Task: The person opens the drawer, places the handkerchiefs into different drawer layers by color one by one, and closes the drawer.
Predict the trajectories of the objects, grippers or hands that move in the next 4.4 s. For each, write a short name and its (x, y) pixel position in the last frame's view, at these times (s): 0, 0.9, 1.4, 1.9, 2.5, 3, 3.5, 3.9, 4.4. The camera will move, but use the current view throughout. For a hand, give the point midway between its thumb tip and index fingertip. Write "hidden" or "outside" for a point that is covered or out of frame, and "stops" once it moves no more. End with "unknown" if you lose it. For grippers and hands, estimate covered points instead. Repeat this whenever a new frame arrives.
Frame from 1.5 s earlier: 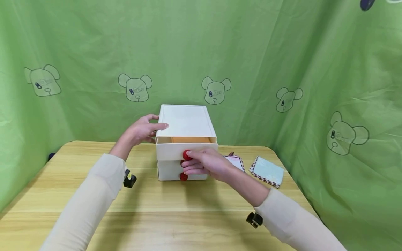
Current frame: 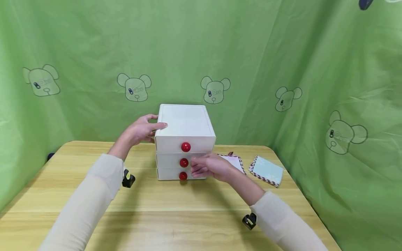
white drawer with red knob: (183, 160) (183, 160) (183, 161) (184, 168) (184, 181) (184, 191) stops
right hand: (200, 163) (191, 162) (192, 163) (192, 170) (193, 186) (193, 196) (197, 197) (210, 184) (228, 149)

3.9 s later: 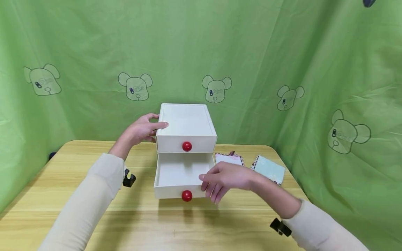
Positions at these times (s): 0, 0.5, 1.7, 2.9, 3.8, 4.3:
right hand: (211, 184) (230, 149) (285, 146) (290, 168) (289, 173) (288, 170)

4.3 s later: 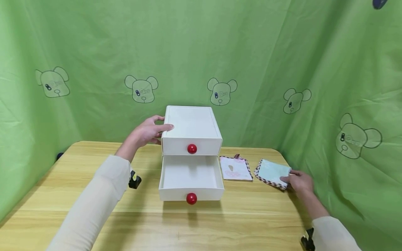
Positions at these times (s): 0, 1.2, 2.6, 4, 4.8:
mint green handkerchief with striped trim: (273, 174) (265, 160) (233, 156) (202, 167) (203, 170)
right hand: (294, 173) (284, 153) (250, 144) (219, 155) (220, 161)

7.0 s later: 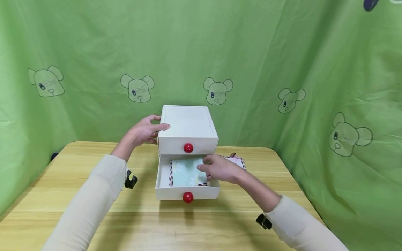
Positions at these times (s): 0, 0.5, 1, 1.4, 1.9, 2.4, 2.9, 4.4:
white drawer with red knob: (187, 192) (187, 192) (187, 192) (187, 192) (187, 192) (188, 192) (188, 182) (187, 161)
right hand: (210, 163) (206, 166) (201, 188) (201, 201) (196, 198) (195, 194) (196, 186) (195, 163)

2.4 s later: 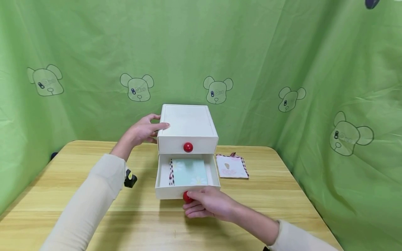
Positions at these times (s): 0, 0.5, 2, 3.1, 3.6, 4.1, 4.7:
white drawer with red knob: (188, 191) (188, 181) (186, 161) stops
right hand: (195, 194) (196, 185) (194, 162) (197, 175) (192, 174) stops

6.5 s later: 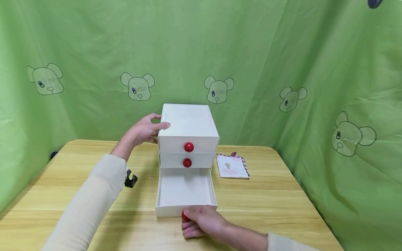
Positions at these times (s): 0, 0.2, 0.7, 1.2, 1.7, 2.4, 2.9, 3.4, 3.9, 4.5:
right hand: (193, 215) (194, 216) (206, 203) (226, 162) (247, 147) (255, 158) (253, 163) (253, 166) (253, 166) (250, 159)

